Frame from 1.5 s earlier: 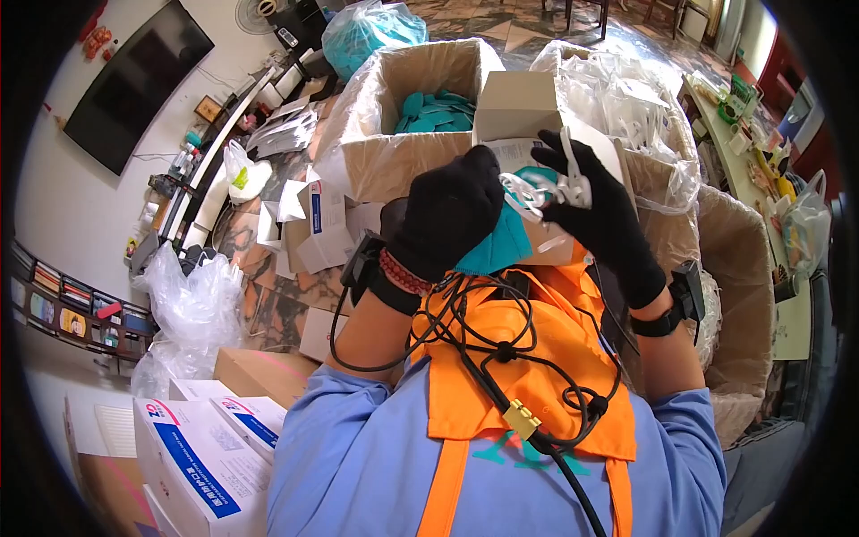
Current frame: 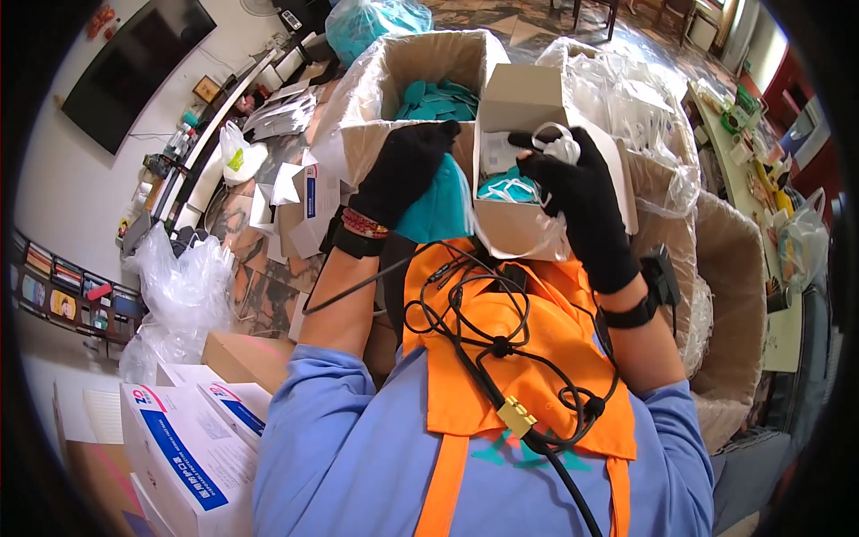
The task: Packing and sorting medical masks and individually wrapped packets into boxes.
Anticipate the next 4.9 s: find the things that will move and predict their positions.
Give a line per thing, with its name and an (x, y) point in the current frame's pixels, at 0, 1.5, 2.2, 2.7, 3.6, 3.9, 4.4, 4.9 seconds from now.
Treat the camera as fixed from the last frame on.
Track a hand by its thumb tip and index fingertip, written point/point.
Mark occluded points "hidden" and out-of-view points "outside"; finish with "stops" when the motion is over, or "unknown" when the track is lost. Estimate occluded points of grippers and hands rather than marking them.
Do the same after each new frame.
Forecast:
stack of teal masks: (438, 208) (530, 174) (430, 101) hidden hidden hidden hidden hidden
bunch of white elastic straps: (558, 148) (614, 196) hidden hidden hidden hidden hidden hidden
stack of teal masks with white straps: (509, 188) (509, 188) (509, 188) (509, 188) (516, 199) (524, 161) (591, 97) (587, 105)
left hand: (438, 146)/(455, 128) (519, 172)/(522, 153) (411, 110)/(415, 117) (452, 101)/(453, 93) (506, 180)/(504, 155) (508, 156)/(510, 132) (505, 146)/(498, 128) (521, 208)/(516, 198)
right hand: (524, 163)/(534, 141) (624, 178)/(609, 170) (747, 262)/(744, 263) (643, 214)/(643, 207) (534, 194)/(534, 183) (554, 153)/(550, 144) (604, 114)/(606, 115) (602, 122)/(603, 121)

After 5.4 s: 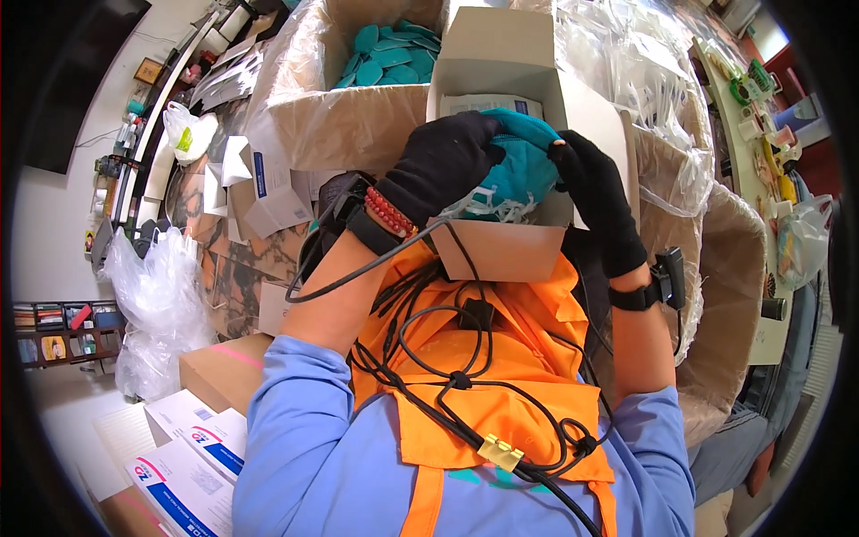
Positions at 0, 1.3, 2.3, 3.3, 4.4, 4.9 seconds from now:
stack of teal masks with white straps: (518, 150) (550, 136) (527, 182) (518, 200) (706, 217) (711, 247)
left hand: (501, 151)/(500, 130) (519, 189)/(524, 177) (473, 138)/(485, 125) (470, 149)/(445, 99) (451, 176)/(449, 157) (471, 253)/(497, 256)
right hand: (551, 154)/(549, 144) (584, 133)/(571, 130) (584, 145)/(569, 132) (626, 160)/(626, 131) (719, 221)/(704, 190) (730, 222)/(705, 189)

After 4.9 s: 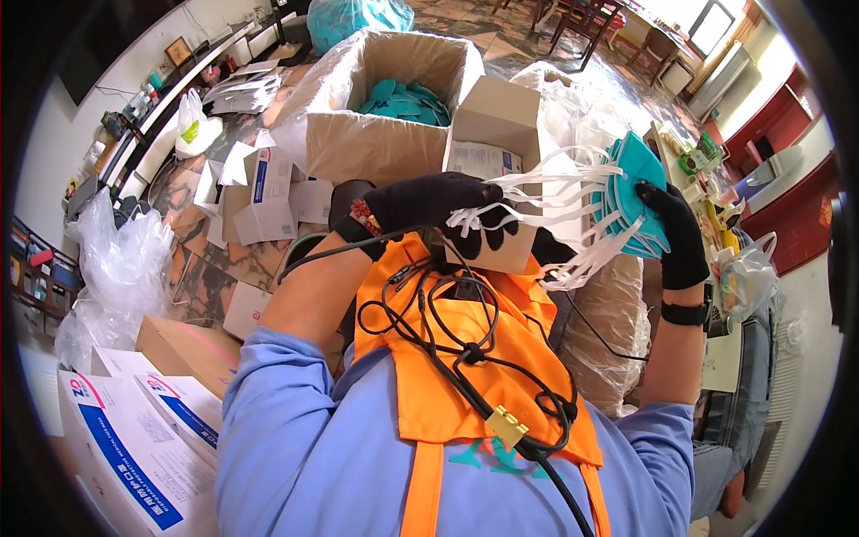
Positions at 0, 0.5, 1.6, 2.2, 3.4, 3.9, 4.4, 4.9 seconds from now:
stack of teal masks with white straps: (635, 195) (648, 181) (682, 178) (548, 308) (580, 379) (582, 299) (584, 377) (603, 397)
left hand: (492, 201)/(501, 219) (506, 237)/(530, 230) (520, 257)/(517, 279) (525, 221)/(534, 212) (489, 381)/(493, 370) (533, 313)/(558, 284) (502, 388)/(482, 372) (464, 418)/(448, 398)
right hand: (647, 187)/(631, 179) (656, 174)/(645, 167) (693, 170)/(681, 156) (558, 329)/(519, 269) (592, 409)/(559, 333) (611, 290)/(567, 263) (605, 374)/(564, 320) (631, 390)/(581, 363)

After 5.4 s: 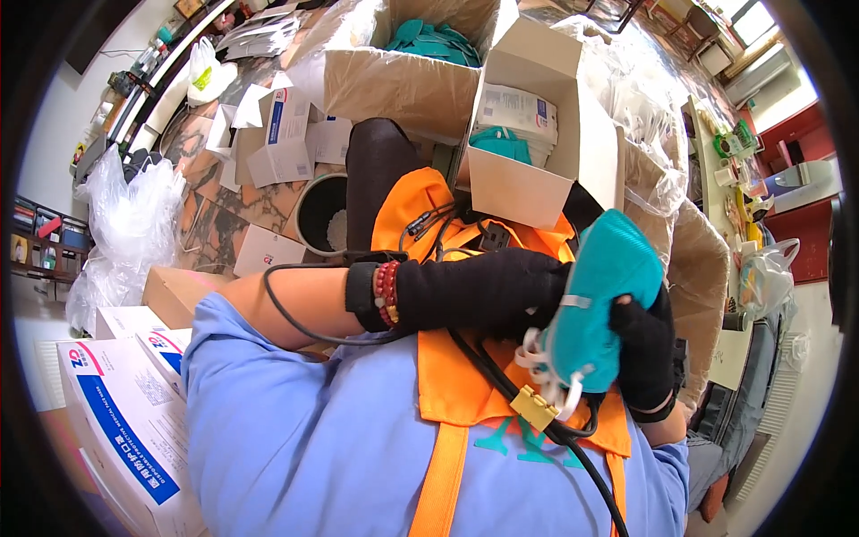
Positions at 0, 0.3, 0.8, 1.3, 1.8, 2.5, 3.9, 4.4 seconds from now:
stack of teal masks with white straps: (601, 301) (603, 271) (597, 258) (619, 385) (726, 301) (629, 76) (773, 138) (734, 105)
left hand: (562, 322)/(576, 309) (576, 269)/(589, 263) (557, 278)/(586, 221) (500, 376)/(490, 353) (344, 173)/(338, 167) (429, 83)/(464, 96) (534, 127)/(541, 114) (612, 166)/(628, 172)
right hand: (609, 300)/(603, 264) (622, 266)/(602, 236) (623, 249)/(596, 234) (647, 388)/(602, 323) (734, 328)/(725, 295) (654, 99)/(643, 47) (801, 143)/(781, 104) (755, 109)/(745, 76)

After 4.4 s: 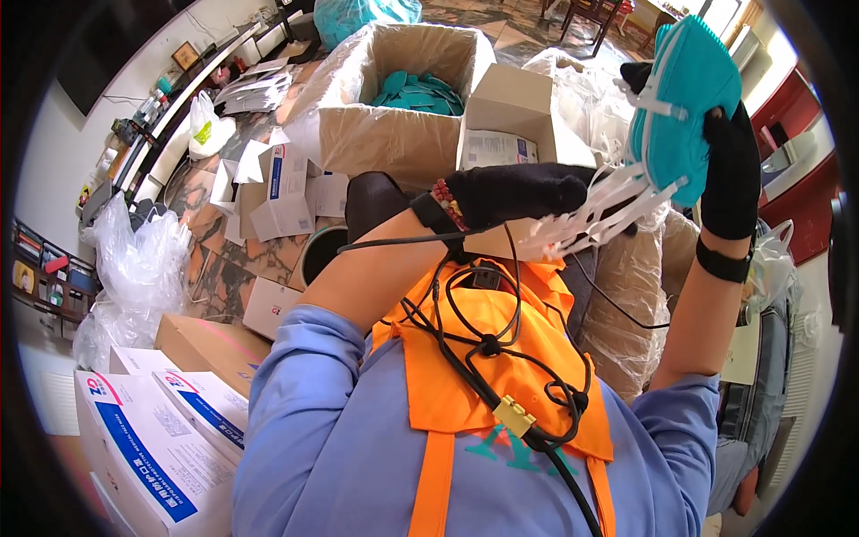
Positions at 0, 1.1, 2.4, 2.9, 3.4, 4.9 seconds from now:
stack of teal masks with white straps: (685, 110) (702, 100) (733, 142) (591, 324) (573, 300) (687, 306)
left hand: (578, 193)/(599, 195) (566, 264)/(583, 244) (566, 252)/(559, 276) (535, 221)/(539, 222) (516, 289)/(521, 289) (328, 257)/(334, 255)
right hand: (702, 108)/(693, 78) (728, 98)/(713, 84) (747, 145)/(733, 123) (621, 332)/(586, 261) (584, 322)/(566, 270) (681, 303)/(655, 301)

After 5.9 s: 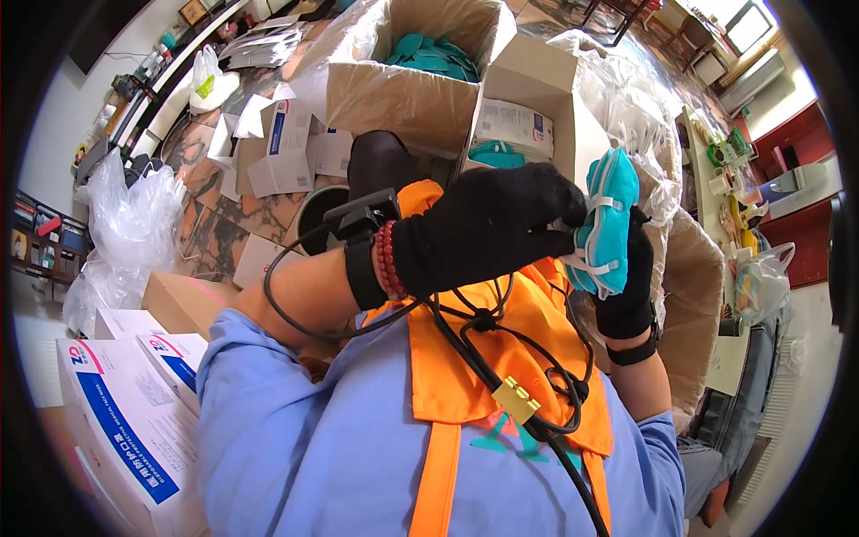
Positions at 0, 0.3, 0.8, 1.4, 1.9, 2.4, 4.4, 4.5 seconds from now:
stack of teal masks with white straps: (607, 222) (609, 225) (609, 230) (605, 229) (597, 233) (622, 238) (514, 199) (518, 207)
left hand: (563, 246)/(575, 214) (555, 245)/(563, 217) (548, 245)/(559, 217) (562, 233)/(572, 204) (545, 235)/(546, 218) (533, 247)/(545, 230) (514, 203)/(520, 132) (512, 208)/(526, 138)
right hand: (627, 220)/(604, 203) (624, 226)/(596, 208) (640, 225)/(599, 205) (632, 224)/(597, 207) (626, 227)/(588, 214) (642, 232)/(605, 213) (594, 204)/(601, 190) (593, 209)/(599, 188)

